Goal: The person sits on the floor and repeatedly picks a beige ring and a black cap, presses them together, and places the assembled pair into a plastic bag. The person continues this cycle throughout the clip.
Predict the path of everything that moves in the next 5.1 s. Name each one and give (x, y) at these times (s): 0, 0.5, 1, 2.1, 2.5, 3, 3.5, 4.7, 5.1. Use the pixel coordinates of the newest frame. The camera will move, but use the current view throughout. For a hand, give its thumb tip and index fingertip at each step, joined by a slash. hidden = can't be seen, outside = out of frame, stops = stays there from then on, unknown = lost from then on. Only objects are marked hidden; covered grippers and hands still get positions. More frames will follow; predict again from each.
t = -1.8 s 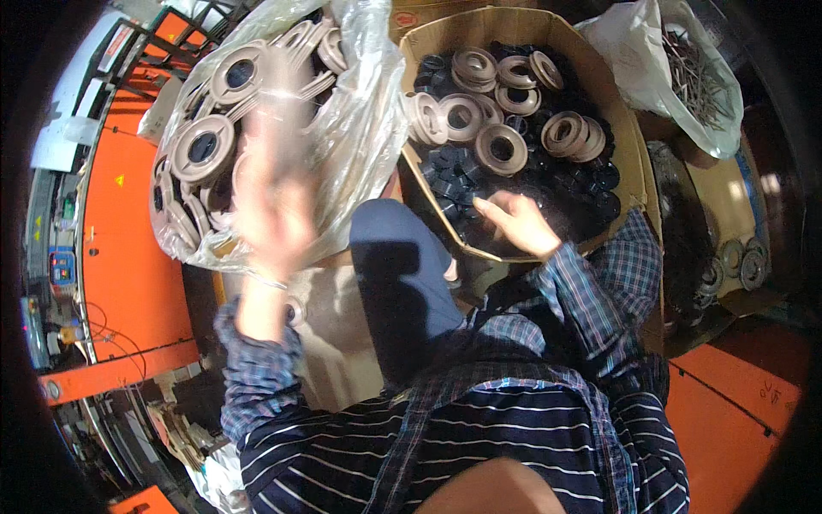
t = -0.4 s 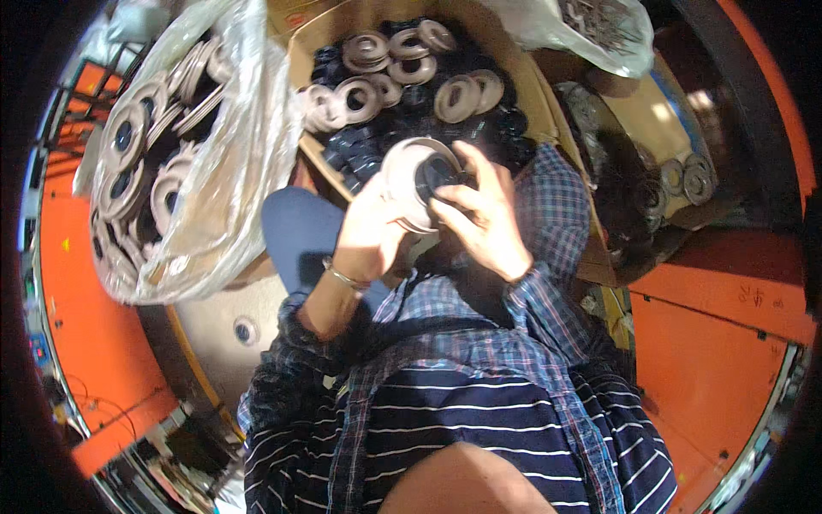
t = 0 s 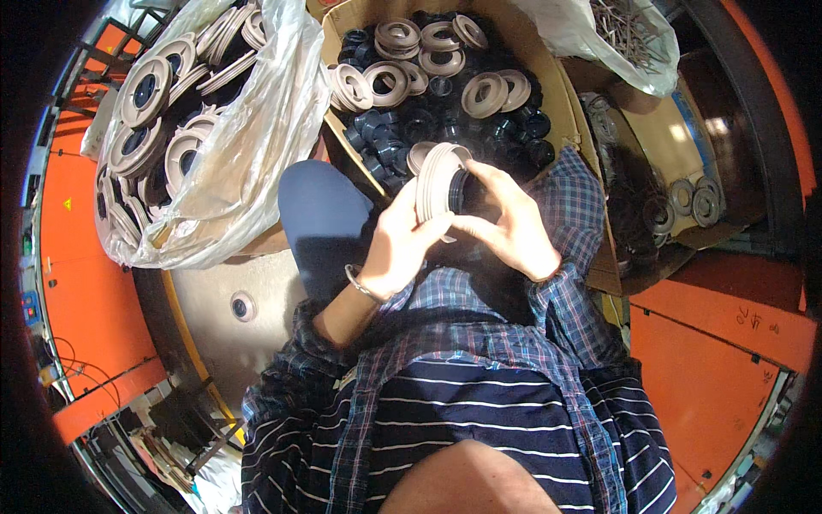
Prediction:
beige ring: (441, 188) (443, 201) (465, 202) (173, 65) stops
black cap: (461, 191) (462, 200) hidden (173, 65) stops
beige ring: (423, 157) (423, 157) (423, 157) (428, 161) (446, 168) (427, 143) (442, 212) (454, 200) (317, 148)
black cap: hidden hidden hidden hidden hidden (491, 131) (460, 212) (470, 212) (340, 137)
left hand: (448, 216)/(438, 176) (445, 218)/(438, 183) (464, 242)/(452, 196) (270, 89)/(235, 49) (434, 175)/(439, 160) (392, 120)/(409, 126) (422, 201)/(440, 183) (456, 243)/(444, 196) (315, 201)/(289, 172)
right hand: (458, 221)/(471, 164) (459, 226)/(471, 176) (484, 185)/(466, 201) (436, 190)/(441, 165) (477, 157)/(473, 154) (472, 132)/(473, 123) (450, 210)/(462, 174) (462, 193)/(459, 185) (460, 195)/(462, 219)

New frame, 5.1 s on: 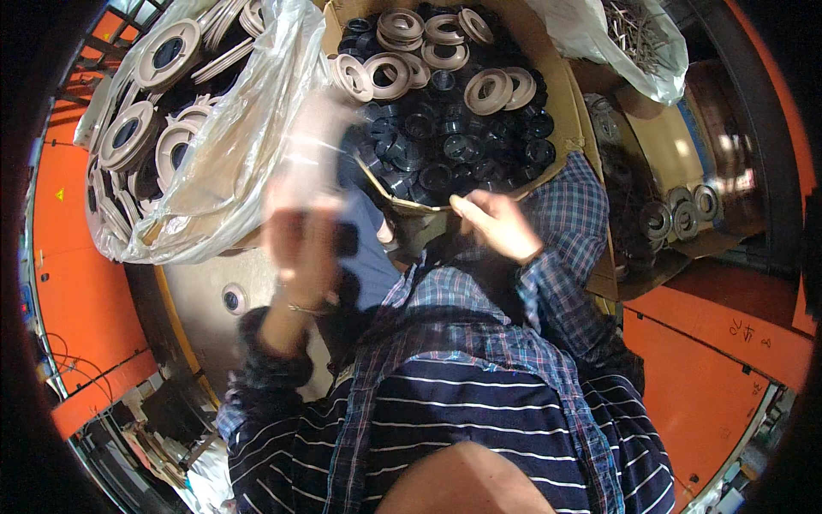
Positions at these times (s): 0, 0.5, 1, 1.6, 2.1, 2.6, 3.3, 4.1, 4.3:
beige ring: (315, 141) (166, 55) stops
black cap: (339, 131) (165, 54) stops
beige ring: (488, 91) (488, 91) (481, 123) (410, 180) (429, 200) (432, 204) (436, 191) (443, 188) (447, 187)
black cap: hidden hidden (526, 108) (437, 188) (453, 206) (460, 207) (459, 191) (462, 189) (462, 196)
left hand: (313, 201)/(286, 169) (435, 86)/(431, 52) (485, 154)/(491, 115) (435, 175)/(437, 146) (427, 213)/(431, 184) (426, 210)/(431, 187) (444, 213)/(435, 185) (454, 220)/(444, 193) (451, 219)/(440, 188)
right hand: (462, 195)/(462, 219) (516, 173)/(514, 169) (527, 121)/(517, 121) (449, 223)/(455, 207) (440, 239)/(456, 168) (450, 233)/(464, 177) (452, 206)/(466, 181) (456, 191)/(464, 178) (466, 172)/(455, 185)

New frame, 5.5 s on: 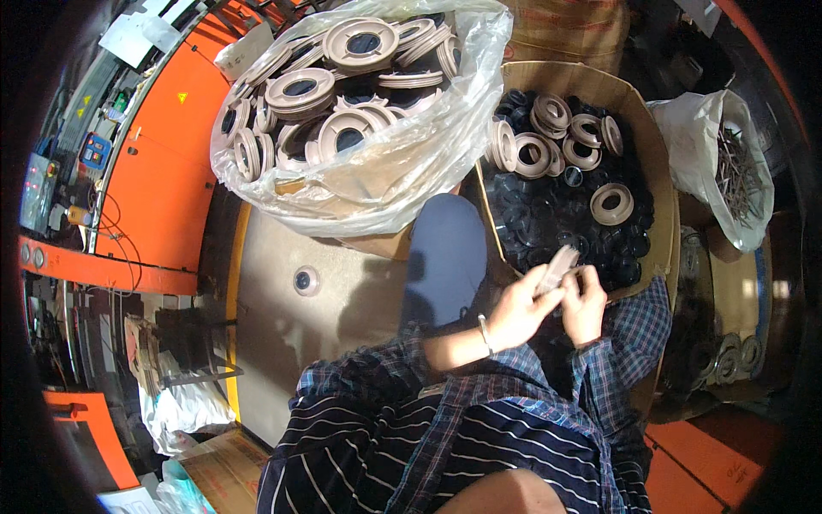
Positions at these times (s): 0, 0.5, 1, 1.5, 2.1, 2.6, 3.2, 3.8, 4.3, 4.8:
beige ring: (556, 271) (542, 279) (559, 274) (562, 277) (545, 280) (559, 278) (554, 268) (554, 271) (566, 275) (556, 278)
left hand: (561, 298)/(557, 276) (536, 272)/(543, 262) (557, 310)/(552, 274) (551, 313)/(554, 277) (539, 269)/(545, 262) (555, 303)/(549, 271) (552, 289)/(550, 263) (551, 302)/(546, 271) (554, 311)/(560, 274) (544, 310)/(550, 273)
right hand: (566, 277)/(569, 269) (543, 301)/(566, 263) (574, 264)/(559, 269) (575, 271)/(563, 268) (541, 290)/(570, 266) (564, 274)/(569, 271) (551, 281)/(570, 265) (561, 276)/(561, 269) (576, 283)/(564, 275) (561, 283)/(554, 279)

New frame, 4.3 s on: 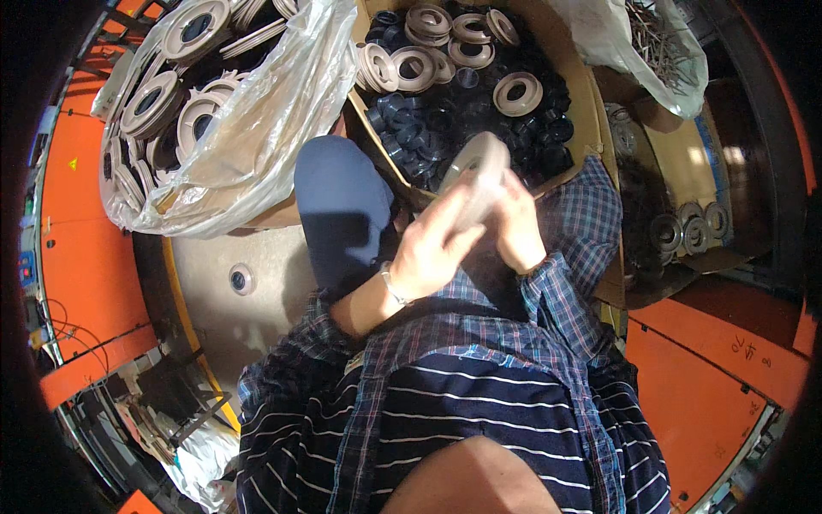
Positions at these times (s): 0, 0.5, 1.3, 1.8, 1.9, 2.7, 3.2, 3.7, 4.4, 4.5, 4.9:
beige ring: (474, 180) (463, 186) (196, 29) stops
beige ring: (380, 67) (380, 67) (411, 91) (423, 102) (457, 121) (456, 204) (449, 200) (471, 204) (124, 61) (124, 61) hidden
black cap: hidden hidden hidden (492, 137) (495, 120) (473, 199) (472, 193) (490, 196) (121, 66) (121, 66) hidden
beige ring: hidden hidden hidden (445, 98) (505, 168) (505, 168) (505, 168) (505, 168) (493, 162) (470, 145) (442, 162)
left hand: (474, 223)/(467, 180) (460, 226)/(453, 183) (409, 57)/(407, 21) (423, 107)/(410, 101) (449, 127)/(437, 115) (486, 217)/(482, 175) (464, 218)/(456, 188) (473, 233)/(465, 188) (345, 95)/(321, 62) (430, 142)/(418, 121) (444, 158)/(445, 149)
right hand: (492, 185)/(476, 180) (474, 190)/(466, 188) (419, 159)/(417, 152) (489, 168)/(496, 170) (499, 149)/(499, 151) (466, 228)/(477, 220) (465, 212)/(479, 175) (476, 208)/(481, 185) (476, 172)/(487, 160) (463, 165)/(470, 152) (485, 129)/(494, 123)

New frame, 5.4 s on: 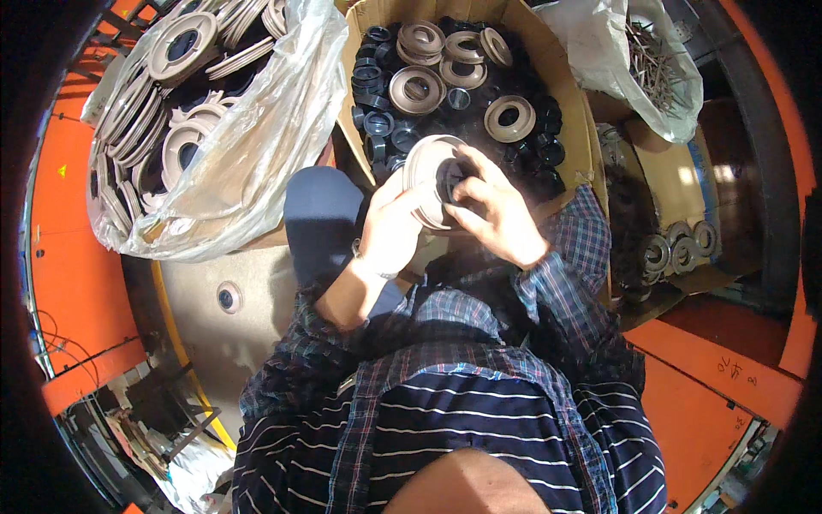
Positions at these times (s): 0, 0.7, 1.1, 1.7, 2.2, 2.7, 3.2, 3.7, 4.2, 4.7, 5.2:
beige ring: (435, 181) (450, 204) (466, 212) (402, 174) (214, 93) stops
black cap: (452, 180) (472, 209) (485, 221) (337, 142) (214, 92) stops
beige ring: (509, 118) (509, 118) (509, 118) (509, 118) (514, 122) (400, 154) (430, 159) (474, 203) (468, 218) (455, 217) (468, 257)
black cap: hidden hidden hidden hidden hidden (450, 140) (457, 155) (489, 219) (485, 232) (475, 224) (464, 237)
left hand: (432, 186)/(441, 162) (453, 237)/(449, 198) (467, 258)/(460, 210) (371, 231)/(382, 189) (424, 155)/(407, 120) (405, 149)/(399, 140) (418, 161)/(429, 141) (471, 233)/(463, 195) (465, 243)/(456, 204) (454, 243)/(452, 208) (441, 307)/(465, 267)
right hand: (456, 209)/(459, 189) (465, 239)/(489, 189) (492, 206)/(487, 186) (470, 201)/(448, 224) (503, 145)/(508, 127) (450, 153)/(454, 147) (457, 181)/(464, 133) (495, 184)/(483, 185) (496, 192)/(484, 190) (479, 218)/(482, 190) (422, 234)/(417, 216)

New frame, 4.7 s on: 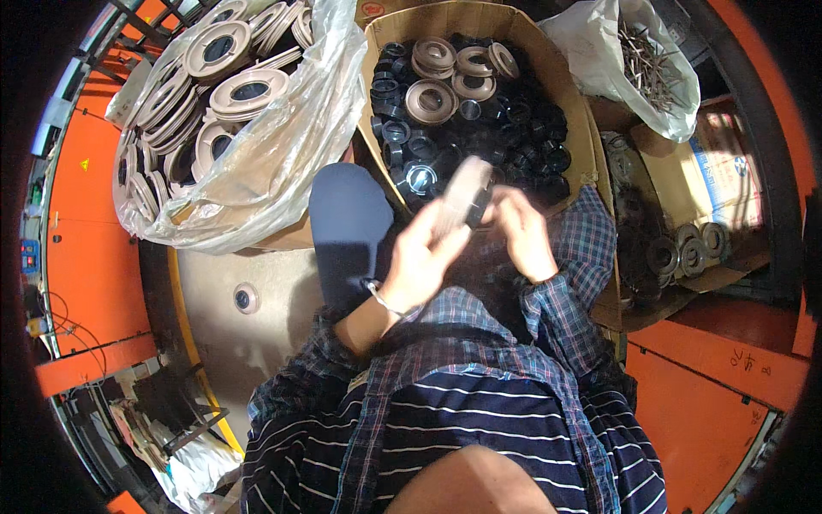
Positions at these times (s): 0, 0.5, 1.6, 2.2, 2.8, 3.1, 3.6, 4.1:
beige ring: (462, 199) (470, 221) (219, 48) stops
black cap: (480, 206) (468, 206) (219, 47) stops
beige ring: (430, 100) (430, 100) (438, 183) (441, 188) (476, 207) (478, 199) (465, 213) (464, 209)
black cap: hidden hidden hidden (460, 182) (493, 217) (490, 217) (484, 215) (483, 215)
left hand: (463, 229)/(461, 199) (450, 285)/(472, 244) (432, 164)/(438, 157) (433, 183)/(448, 163) (478, 252)/(467, 200) (482, 241)/(472, 190) (473, 230)/(471, 201) (462, 216)/(466, 193)
right hand: (486, 208)/(490, 186) (433, 219)/(429, 206) (495, 148)/(501, 148) (467, 209)/(471, 190) (502, 186)/(475, 204) (494, 187)/(480, 195) (471, 232)/(490, 200) (475, 234)/(497, 192)

